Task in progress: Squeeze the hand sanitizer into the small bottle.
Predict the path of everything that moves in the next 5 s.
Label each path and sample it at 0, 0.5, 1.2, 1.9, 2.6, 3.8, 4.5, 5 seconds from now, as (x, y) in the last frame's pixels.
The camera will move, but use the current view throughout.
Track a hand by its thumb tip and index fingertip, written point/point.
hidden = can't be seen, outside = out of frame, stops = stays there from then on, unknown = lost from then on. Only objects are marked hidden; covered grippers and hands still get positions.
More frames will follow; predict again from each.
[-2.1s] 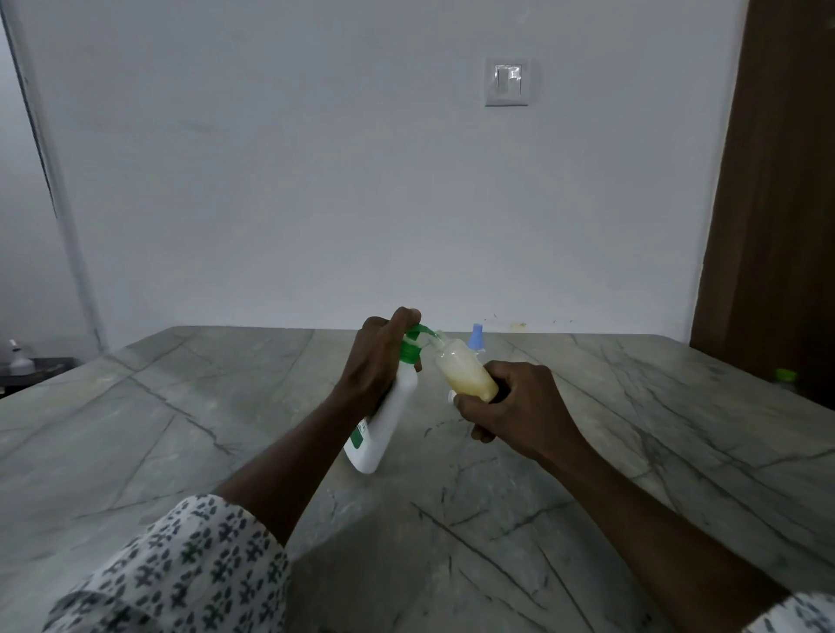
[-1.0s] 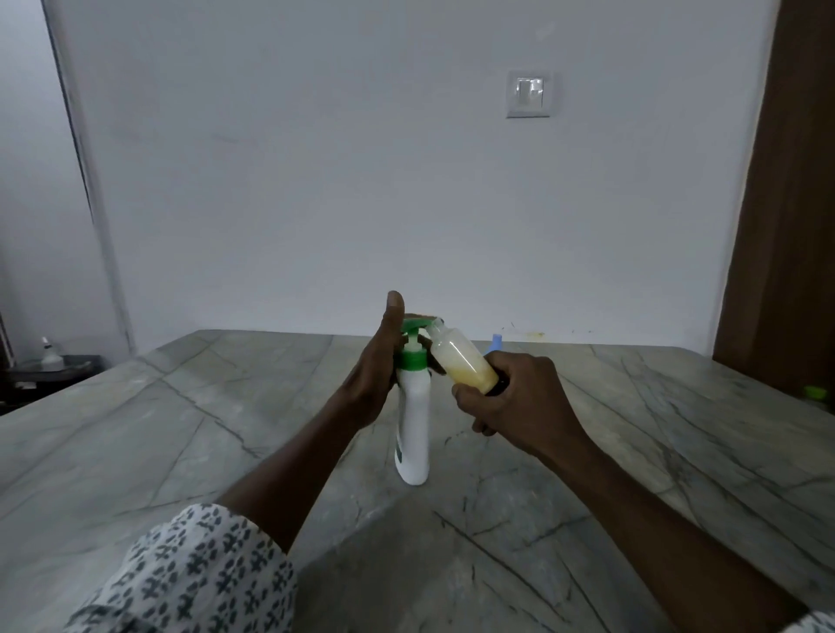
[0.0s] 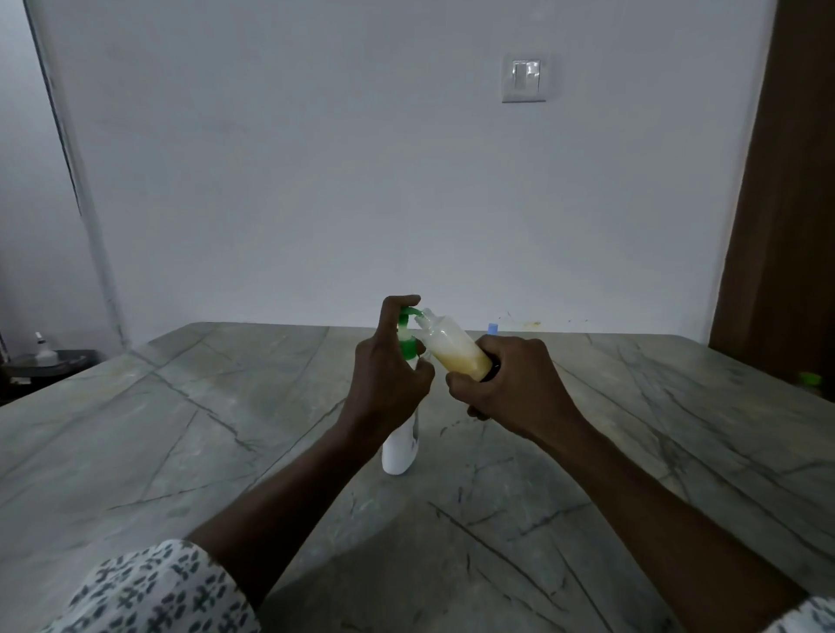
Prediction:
white sanitizer bottle with green pump: (404, 394) (405, 395) (406, 391) (420, 358) stops
small bottle of yellow liquid: (457, 348) (464, 355) (463, 357) (476, 367) stops
left hand: (429, 363)/(415, 298) (422, 359)/(427, 317) (427, 381)/(420, 298) (423, 374)/(438, 310) (425, 374)/(437, 319) (425, 376)/(437, 317) stops
right hand: (446, 374)/(469, 370) (456, 382)/(474, 378) (452, 383)/(467, 379) (465, 391)/(478, 381) (467, 398)/(476, 385) stops

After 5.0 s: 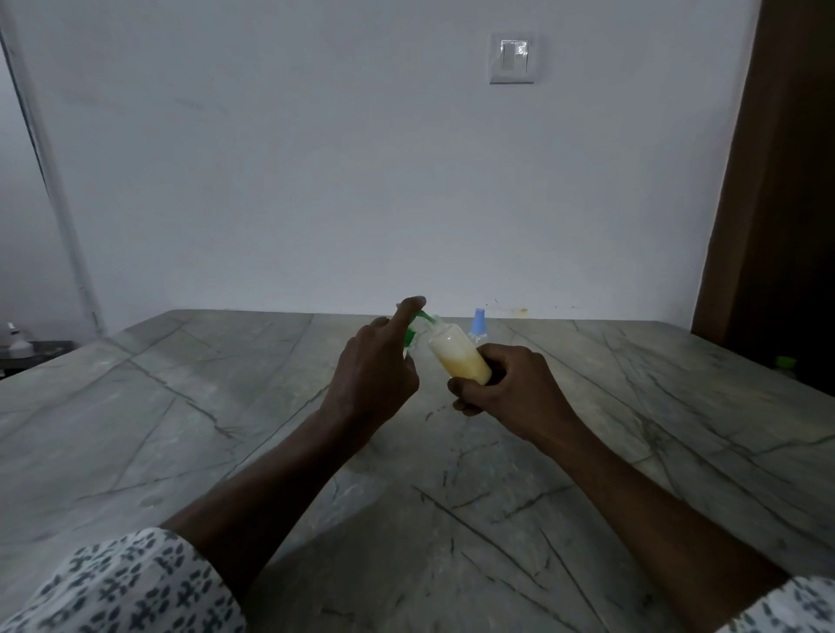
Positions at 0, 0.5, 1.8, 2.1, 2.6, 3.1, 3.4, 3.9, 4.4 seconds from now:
right hand: (449, 383)/(459, 366) (450, 382)/(460, 367) (451, 383)/(454, 370) (449, 384)/(454, 370) (452, 384)/(461, 368) (452, 385)/(458, 370) (453, 383)/(458, 370) (445, 383)/(443, 380) (459, 381)/(468, 357)

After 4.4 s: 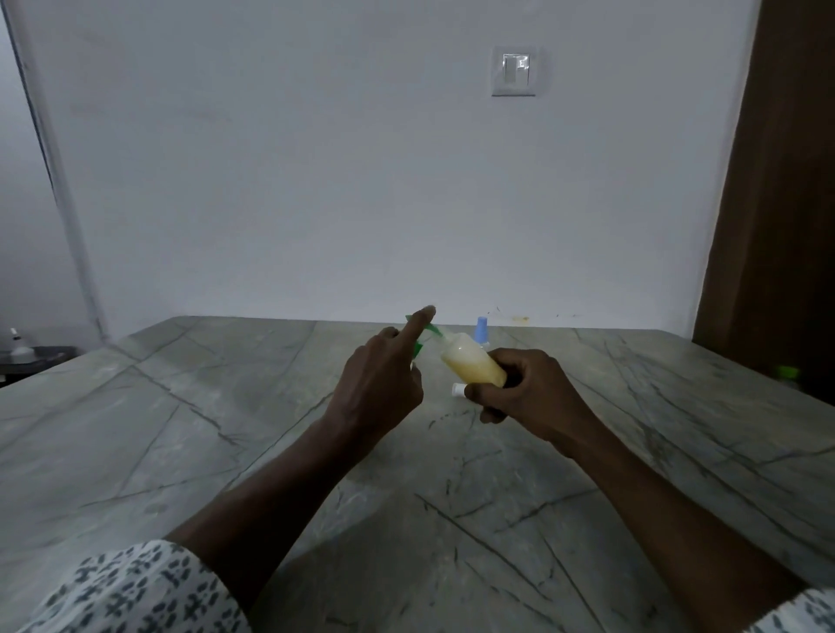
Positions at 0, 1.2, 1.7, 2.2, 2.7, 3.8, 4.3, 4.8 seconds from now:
white sanitizer bottle with green pump: (415, 354) (419, 354) (419, 353) (417, 351) (416, 353) (419, 352) (386, 380) (388, 372)
small bottle of yellow liquid: (474, 363) (469, 366) (453, 371) (475, 359) (469, 362) (463, 370) (462, 369) (476, 370)
left hand: (416, 364)/(428, 296) (419, 367)/(427, 290) (420, 368)/(427, 287) (417, 363)/(425, 293) (423, 365)/(422, 284) (421, 361)/(426, 302) (415, 353)/(390, 272) (415, 351)/(353, 286)
right hand: (462, 389)/(471, 365) (458, 393)/(466, 379) (442, 395)/(434, 389) (464, 386)/(477, 371) (454, 390)/(466, 372) (449, 395)/(464, 380) (446, 397)/(453, 374) (458, 398)/(467, 381)

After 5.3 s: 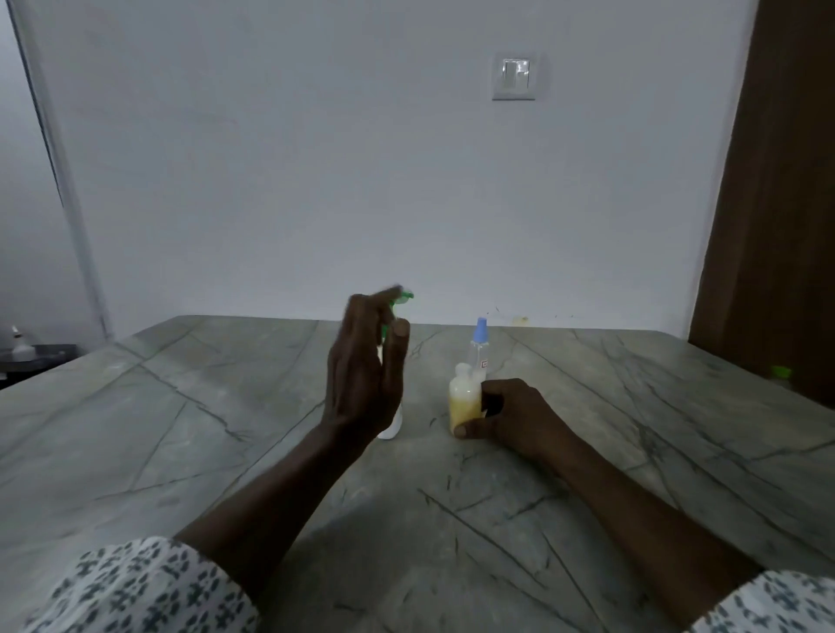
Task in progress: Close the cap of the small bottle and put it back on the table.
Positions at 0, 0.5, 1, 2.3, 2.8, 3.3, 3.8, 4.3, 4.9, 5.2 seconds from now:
white spray cap with tube: (470, 383) (470, 383) hidden (454, 340) (456, 356) (460, 360) stops
left hand: (396, 313)/(395, 291) (438, 401)/(430, 419) (452, 402)/(435, 401) (477, 410)/(433, 356) (477, 409)/(429, 355) (478, 413)/(437, 360) stops
right hand: (452, 432)/(462, 406) (535, 381)/(526, 369) (472, 392)/(472, 393) (467, 347)/(463, 332) (466, 363)/(461, 350) (453, 371)/(476, 373) (494, 357)/(477, 368) (468, 366)/(470, 359) (457, 370)/(477, 370) (464, 367)/(476, 365)

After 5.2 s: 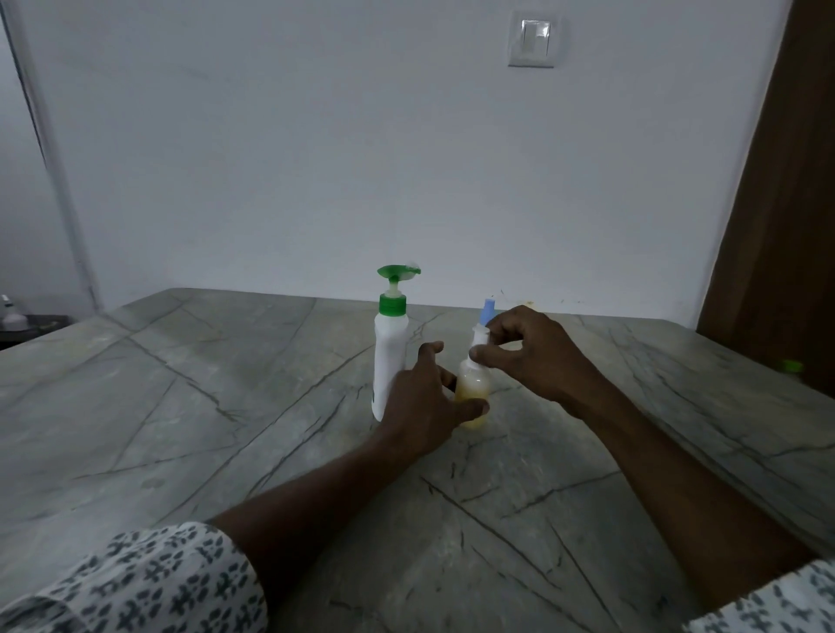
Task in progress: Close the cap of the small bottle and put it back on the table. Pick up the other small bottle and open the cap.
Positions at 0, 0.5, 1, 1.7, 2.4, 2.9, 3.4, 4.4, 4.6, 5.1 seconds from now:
small bottle of yellow liquid: (472, 390) (475, 393) (480, 386) (548, 340) (562, 337) stops
white spray cap with tube: (479, 343) (479, 344) (480, 343) (551, 308) (560, 310) stops
small clear bottle: hidden hidden hidden (487, 341) (487, 341) (487, 341) (481, 342) (479, 396) stops
blue spray cap with tube: (488, 312) (488, 312) (488, 312) (488, 312) (488, 312) (488, 312) (487, 309) (483, 353) stops
left hand: (489, 401)/(441, 341) (484, 401)/(436, 337) (483, 403)/(430, 326) (480, 401)/(472, 340) (492, 411)/(483, 345) (493, 411)/(495, 373) (494, 389)/(483, 374) (496, 410)/(454, 340) stops
right hand: (472, 350)/(485, 348) (471, 359)/(480, 344) (471, 363)/(483, 354) (542, 319)/(560, 323) (548, 330)/(588, 326) (501, 361)/(515, 355) (473, 338)/(482, 334) (464, 370)/(493, 372) (469, 364)/(496, 376) (494, 363)/(501, 303)

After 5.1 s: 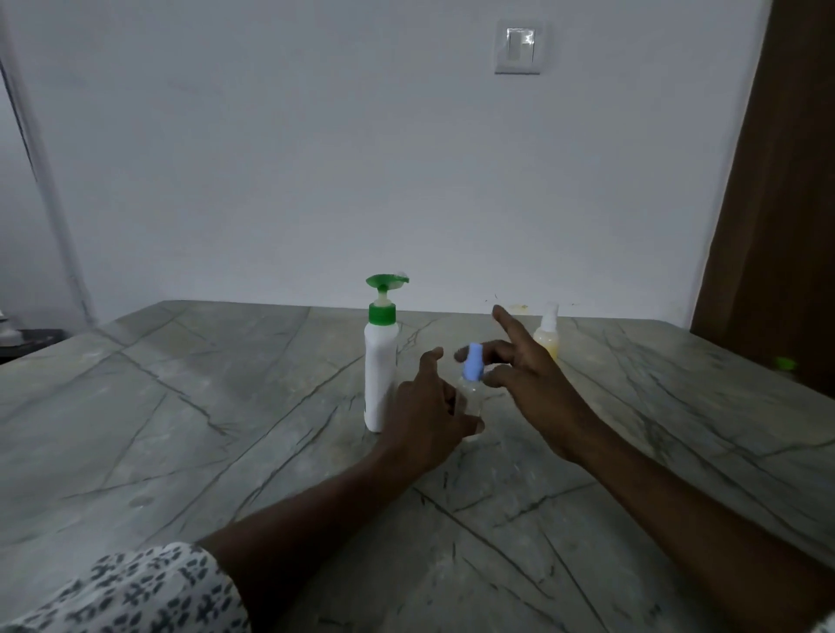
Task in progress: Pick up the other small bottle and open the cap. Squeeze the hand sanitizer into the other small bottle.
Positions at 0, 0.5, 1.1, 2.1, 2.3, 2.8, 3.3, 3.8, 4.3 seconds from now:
blue spray cap with tube: (474, 362) (473, 361) (474, 355) (503, 396) (502, 395) (504, 390) (504, 390) hidden hidden
left hand: (488, 416)/(440, 344) (488, 421)/(441, 347) (487, 419)/(438, 345) (487, 421)/(442, 343) (490, 424)/(443, 342) (496, 423)/(443, 341) (477, 391)/(442, 326) (396, 309)/(337, 269) (439, 325)/(377, 241)
right hand: (485, 370)/(490, 310) (475, 372)/(468, 337) (468, 366)/(502, 305) (498, 395)/(499, 342) (511, 403)/(507, 341) (512, 400)/(513, 340) (539, 385)/(531, 348) (452, 427)/(464, 354) (447, 429)/(456, 358)

